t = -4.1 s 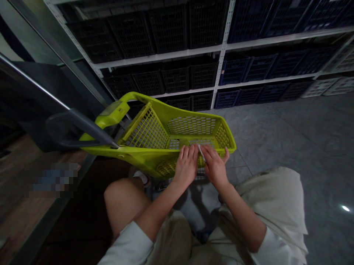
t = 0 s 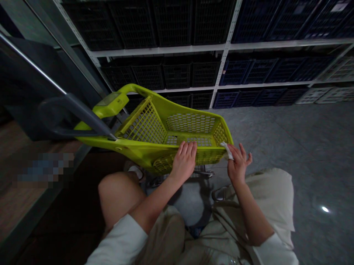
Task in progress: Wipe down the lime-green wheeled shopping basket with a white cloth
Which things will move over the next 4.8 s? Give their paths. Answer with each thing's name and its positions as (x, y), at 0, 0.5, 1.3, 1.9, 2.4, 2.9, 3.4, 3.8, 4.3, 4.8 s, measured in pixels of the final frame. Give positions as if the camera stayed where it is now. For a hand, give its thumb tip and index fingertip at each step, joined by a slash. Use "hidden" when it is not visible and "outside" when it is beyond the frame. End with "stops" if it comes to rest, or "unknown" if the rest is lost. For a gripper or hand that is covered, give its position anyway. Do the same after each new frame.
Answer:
small white cloth: (228, 151) (201, 151) (199, 151) (221, 151) (217, 151) (199, 151) (230, 152) (199, 151) (227, 151) (217, 151)
right hand: (231, 157)/(225, 146) (205, 157)/(197, 144) (202, 157)/(195, 144) (223, 157)/(219, 145) (221, 157)/(214, 145) (203, 159)/(198, 144) (233, 158)/(228, 145) (202, 159)/(195, 144) (229, 156)/(224, 145) (222, 156)/(214, 146)

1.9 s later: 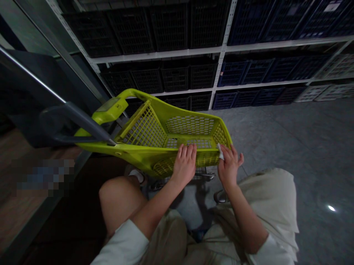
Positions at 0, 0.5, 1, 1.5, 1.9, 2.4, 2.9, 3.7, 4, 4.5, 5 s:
small white cloth: (221, 152) (216, 153) (198, 153) (230, 153) (198, 153) (226, 152) (217, 153) (213, 153) (226, 152) (209, 153) (200, 153)
right hand: (223, 158)/(218, 146) (220, 158)/(214, 147) (203, 161)/(197, 146) (233, 159)/(228, 146) (202, 161)/(194, 146) (228, 157)/(223, 146) (222, 158)/(213, 147) (219, 158)/(210, 147) (228, 158)/(223, 146) (215, 160)/(207, 147) (205, 160)/(198, 146)

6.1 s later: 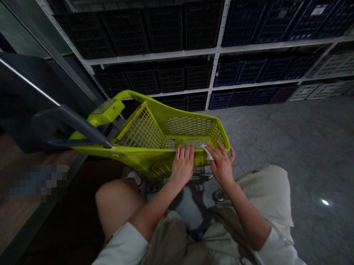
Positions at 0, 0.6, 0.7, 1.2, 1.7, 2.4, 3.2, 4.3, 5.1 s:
small white cloth: (208, 153) (194, 154) (198, 153) (213, 153) (211, 153) (198, 154) (199, 154) (225, 151) (225, 152)
right hand: (214, 159)/(205, 148) (198, 160)/(191, 147) (202, 160)/(193, 147) (215, 158)/(209, 146) (218, 160)/(210, 148) (202, 159)/(194, 148) (204, 160)/(194, 148) (229, 157)/(223, 147) (229, 157)/(222, 148)

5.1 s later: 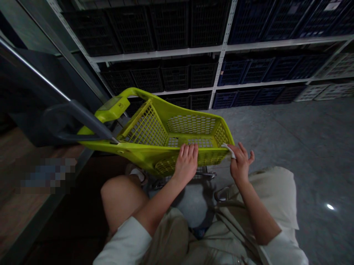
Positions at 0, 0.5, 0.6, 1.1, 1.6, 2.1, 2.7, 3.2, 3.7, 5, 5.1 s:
lime-green wheeled shopping basket: (165, 134) (167, 134) (166, 134) (165, 134) (166, 135) (169, 134) (177, 125) (181, 125) (186, 124) (183, 122) (184, 122)
small white cloth: (230, 151) (203, 152) (212, 152) (200, 153) (235, 152) (233, 151) (208, 162) (184, 165) (211, 155) (218, 144) (204, 151)
left hand: (196, 158)/(197, 144) (196, 157)/(196, 144) (196, 157)/(197, 145) (196, 158)/(195, 144) (197, 159)/(197, 146) (196, 157)/(197, 144) (173, 146)/(177, 131) (169, 167)/(174, 148) (183, 173)/(187, 155) (187, 168)/(190, 150) (188, 168)/(191, 150)
right hand: (234, 156)/(227, 147) (207, 158)/(198, 146) (217, 158)/(209, 146) (205, 157)/(197, 146) (237, 156)/(229, 147) (236, 154)/(228, 146) (211, 166)/(204, 158) (192, 172)/(182, 161) (216, 161)/(208, 150) (223, 151)/(216, 141) (209, 158)/(202, 147)

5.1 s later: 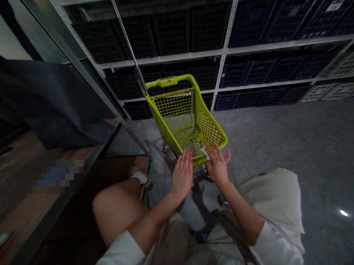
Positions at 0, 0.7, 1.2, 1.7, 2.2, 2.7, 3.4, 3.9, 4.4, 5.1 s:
small white cloth: (205, 153) (198, 155) (221, 144) (194, 155) (215, 148) (214, 149) (197, 156) (203, 156) (221, 144) (201, 155)
right hand: (210, 160)/(203, 149) (206, 162)/(198, 150) (227, 152)/(219, 141) (202, 165)/(191, 155) (220, 155)/(212, 145) (222, 155)/(212, 146) (208, 164)/(197, 154) (206, 160)/(199, 151) (227, 150)/(218, 142) (211, 161)/(201, 152)

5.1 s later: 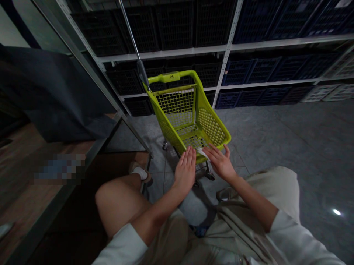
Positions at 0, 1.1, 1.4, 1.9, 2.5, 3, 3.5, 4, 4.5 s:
small white cloth: (202, 152) (226, 141) (199, 155) (227, 142) (216, 148) (198, 157) (227, 141) (198, 156) (212, 150)
right hand: (213, 158)/(203, 149) (234, 145)/(225, 138) (204, 161)/(197, 151) (234, 147)/(226, 138) (224, 153)/(216, 144) (200, 162)/(193, 151) (234, 146)/(226, 138) (204, 162)/(196, 151) (217, 155)/(209, 146)

